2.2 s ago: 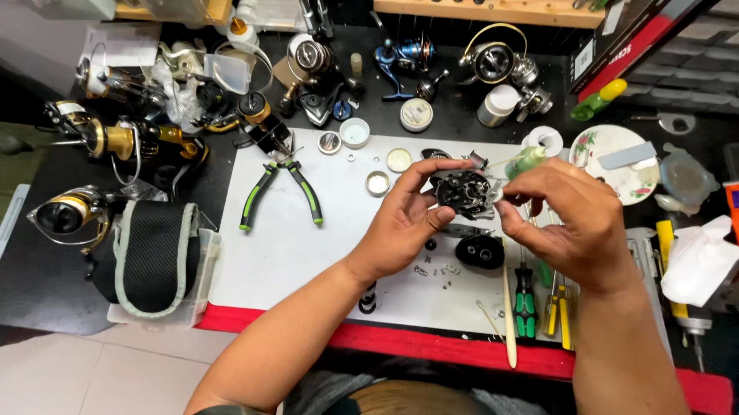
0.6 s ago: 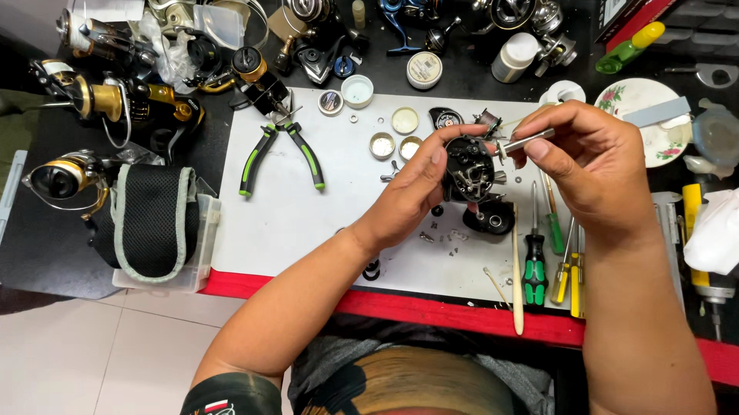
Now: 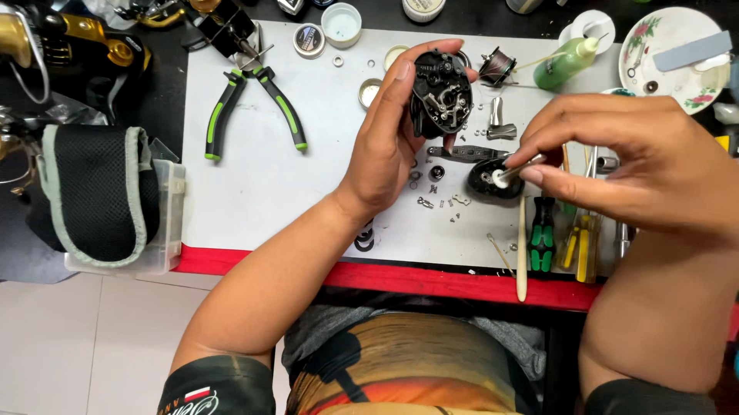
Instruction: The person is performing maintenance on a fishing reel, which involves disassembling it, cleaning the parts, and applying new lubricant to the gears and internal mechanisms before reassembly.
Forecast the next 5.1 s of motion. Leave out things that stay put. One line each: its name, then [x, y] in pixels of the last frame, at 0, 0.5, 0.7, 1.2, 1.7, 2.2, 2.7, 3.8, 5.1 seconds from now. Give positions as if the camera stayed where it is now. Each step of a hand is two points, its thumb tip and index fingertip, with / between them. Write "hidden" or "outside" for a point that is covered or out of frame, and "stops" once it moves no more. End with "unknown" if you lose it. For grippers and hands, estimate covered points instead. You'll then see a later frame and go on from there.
black baitcasting reel body: [441, 93] [464, 120] [460, 120] [454, 122] [447, 125] [450, 125] [453, 129] [462, 149] [440, 137]
metal drive shaft with white gear: [517, 171] [520, 245] [522, 252] [517, 252] [513, 251] [511, 251] [514, 251] [585, 171] [548, 91]
left hand: [407, 69]/[453, 48] [436, 91]/[478, 76] [437, 95]/[480, 79] [426, 96]/[472, 82] [423, 98]/[467, 85] [427, 99]/[470, 86] [428, 101]/[472, 90] [450, 128]/[498, 116] [432, 68]/[488, 67]
right hand: [529, 171]/[516, 163] [527, 258]/[522, 239] [528, 262]/[525, 247] [518, 259]/[520, 248] [517, 258]/[518, 249] [515, 260]/[517, 249] [522, 259]/[523, 248] [596, 173]/[577, 165] [559, 91]/[551, 81]

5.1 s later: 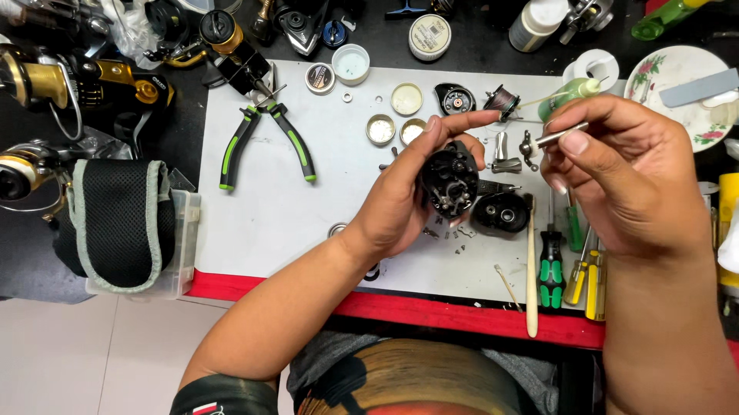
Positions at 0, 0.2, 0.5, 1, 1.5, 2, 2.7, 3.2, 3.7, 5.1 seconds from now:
black baitcasting reel body: [448, 180] [460, 183] [469, 184] [472, 188] [475, 189] [475, 188] [471, 190] [480, 193] [487, 195] [484, 175]
metal drive shaft with white gear: [554, 137] [539, 151] [519, 164] [510, 168] [501, 171] [497, 183] [491, 208] [487, 198] [495, 202] [479, 169]
left hand: [439, 118]/[494, 113] [448, 126]/[501, 122] [457, 138]/[504, 129] [468, 148]/[508, 130] [468, 154]/[505, 130] [464, 183]/[495, 122] [468, 202]/[489, 118] [464, 189]/[501, 122] [476, 194]/[505, 125] [457, 177]/[466, 94]
right hand: [566, 138]/[558, 127] [556, 150]/[548, 134] [522, 166]/[523, 151] [513, 167]/[522, 148] [501, 168]/[512, 152] [498, 182]/[518, 167] [498, 217]/[510, 201] [501, 186]/[519, 167] [496, 195]/[535, 184] [473, 202]/[493, 136]

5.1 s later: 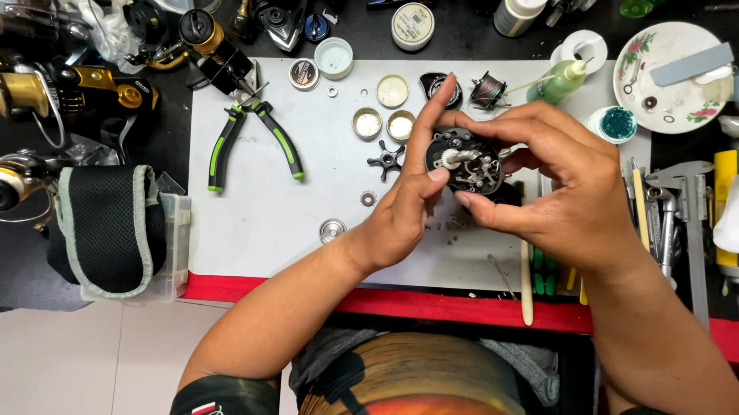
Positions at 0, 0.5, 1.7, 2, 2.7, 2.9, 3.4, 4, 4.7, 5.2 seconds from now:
black baitcasting reel body: [465, 163] [485, 158] [479, 164] [468, 132] [470, 145] [473, 149] [479, 150] [495, 181] [490, 189] [490, 186]
metal drive shaft with white gear: [461, 157] [477, 171] [471, 189] [471, 154] [475, 176] [479, 179] [481, 182] [498, 213] [505, 229] [507, 224]
tiny metal screw: hidden hidden hidden hidden hidden hidden hidden [536, 215] [501, 207] hidden
left hand: [437, 166]/[445, 80] [369, 86]/[384, 122] [466, 189]/[485, 112] [457, 159]/[462, 94] [457, 179]/[468, 109] [460, 180]/[473, 112] [464, 184]/[477, 113] [481, 210]/[502, 141] [483, 224]/[503, 151] [486, 221]/[502, 150]
right hand: [456, 191]/[473, 123] [478, 177]/[496, 120] [488, 181]/[487, 134] [549, 173]/[553, 148] [451, 251]/[458, 242] [452, 254]/[459, 243] [452, 254]/[462, 248] [542, 208]/[556, 213] [508, 209]/[517, 206] [518, 219]/[507, 204]

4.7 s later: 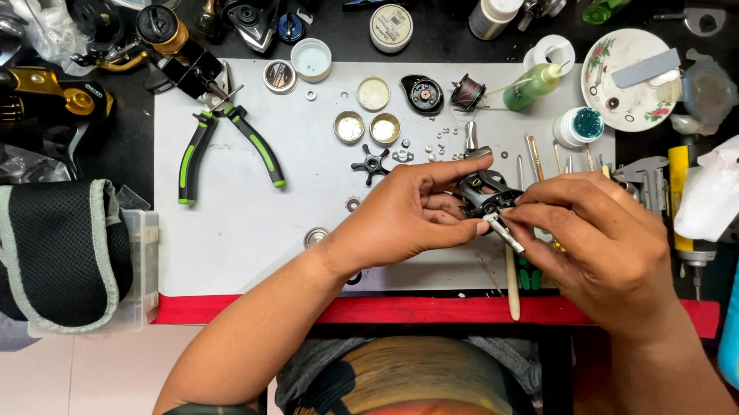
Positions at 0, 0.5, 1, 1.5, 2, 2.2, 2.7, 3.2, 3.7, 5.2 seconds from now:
black baitcasting reel body: [487, 194] [487, 191] [489, 180] [493, 176] [489, 166] [514, 184] [514, 181] [482, 154] [482, 158] [482, 161]
metal drive shaft with white gear: [503, 233] [506, 228] [511, 218] [513, 211] [506, 198] [525, 222] [521, 217] [501, 195] [504, 200] [503, 201]
green and black handled screwdriver: [529, 272] [529, 272] [529, 272] [529, 272] [529, 272] [545, 239] [590, 239] [598, 266] [579, 254] [579, 257]
left hand: [484, 229]/[497, 156] [486, 227]/[495, 155] [489, 218]/[495, 147] [490, 211]/[492, 141] [488, 202]/[484, 132] [510, 220]/[511, 150] [513, 216]/[509, 149] [480, 190]/[467, 116] [484, 197]/[475, 121] [482, 197]/[474, 120]
right hand: [508, 214]/[517, 211] [519, 224]/[508, 209] [524, 217]/[508, 196] [535, 208]/[515, 188] [596, 209]/[592, 193] [541, 253]/[549, 233] [574, 255]/[586, 238] [583, 267]/[609, 251] [567, 254]/[594, 241] [565, 254]/[588, 246]

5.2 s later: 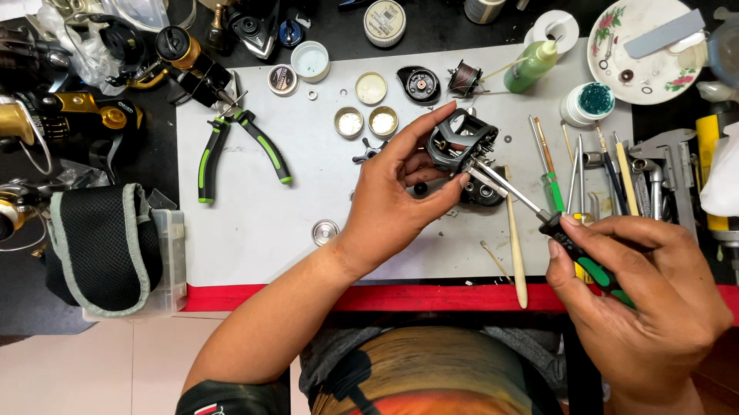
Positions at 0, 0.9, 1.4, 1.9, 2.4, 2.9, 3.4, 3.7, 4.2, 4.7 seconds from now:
black baitcasting reel body: [462, 142] [462, 142] [462, 139] [466, 143] [476, 148] [480, 150] [482, 154] stops
metal drive shaft with white gear: [486, 181] [486, 181] [486, 180] [487, 187] [493, 192] [495, 194] [498, 199] stops
green and black handled screwdriver: [559, 232] [559, 226] [558, 229] [556, 233] [551, 244] [556, 242] [552, 251] stops
left hand: [465, 178]/[451, 102] [465, 178]/[454, 107] [465, 178]/[452, 104] [464, 182]/[459, 110] [472, 189]/[473, 117] [471, 191]/[480, 118] [471, 193]/[483, 122] stops
right hand: [555, 232]/[575, 222] [563, 227]/[564, 230] [555, 232]/[572, 219] [541, 241]/[570, 225] [550, 242]/[541, 208] [543, 244]/[549, 223] [517, 262]/[563, 236] [522, 261]/[566, 243] [547, 250]/[544, 206] [549, 250]/[542, 227]

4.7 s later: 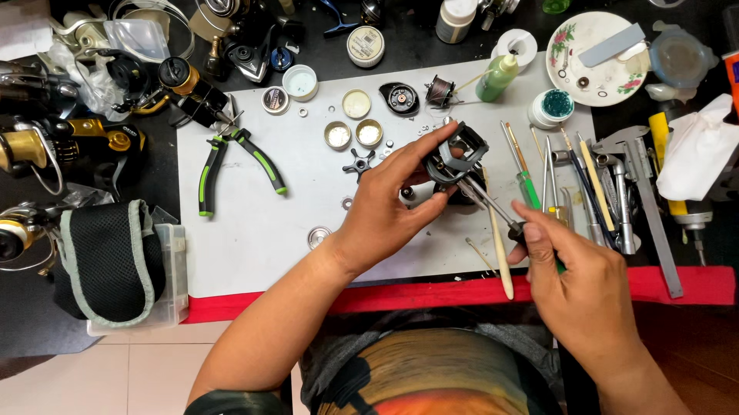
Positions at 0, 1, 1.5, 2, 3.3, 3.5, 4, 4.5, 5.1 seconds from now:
black baitcasting reel body: [456, 153] [456, 153] [458, 156] [456, 155] [390, 110] [388, 114] [412, 139] stops
metal drive shaft with white gear: [472, 195] [472, 194] [474, 197] [473, 195] [399, 115] [397, 117] [441, 140] [455, 153] [454, 150]
green and black handled screwdriver: [520, 233] [519, 237] [520, 236] [522, 238] [438, 237] [436, 236] [526, 189] [504, 179] [481, 203]
tiny metal screw: hidden hidden hidden hidden hidden hidden [460, 172] [444, 168] [430, 171]
left hand: [450, 191]/[451, 126] [450, 191]/[454, 126] [450, 192]/[455, 126] [445, 195]/[453, 127] [362, 134]/[372, 75] [362, 137]/[373, 77] [405, 160]/[409, 107] [422, 174]/[414, 122] [422, 170]/[414, 117]
right hand: [522, 235]/[516, 216] [508, 249]/[518, 206] [529, 234]/[515, 213] [508, 249]/[533, 236] [425, 242]/[429, 232] [428, 246]/[435, 235] [465, 176]/[473, 183] [449, 164]/[457, 162] [436, 172]/[434, 168]

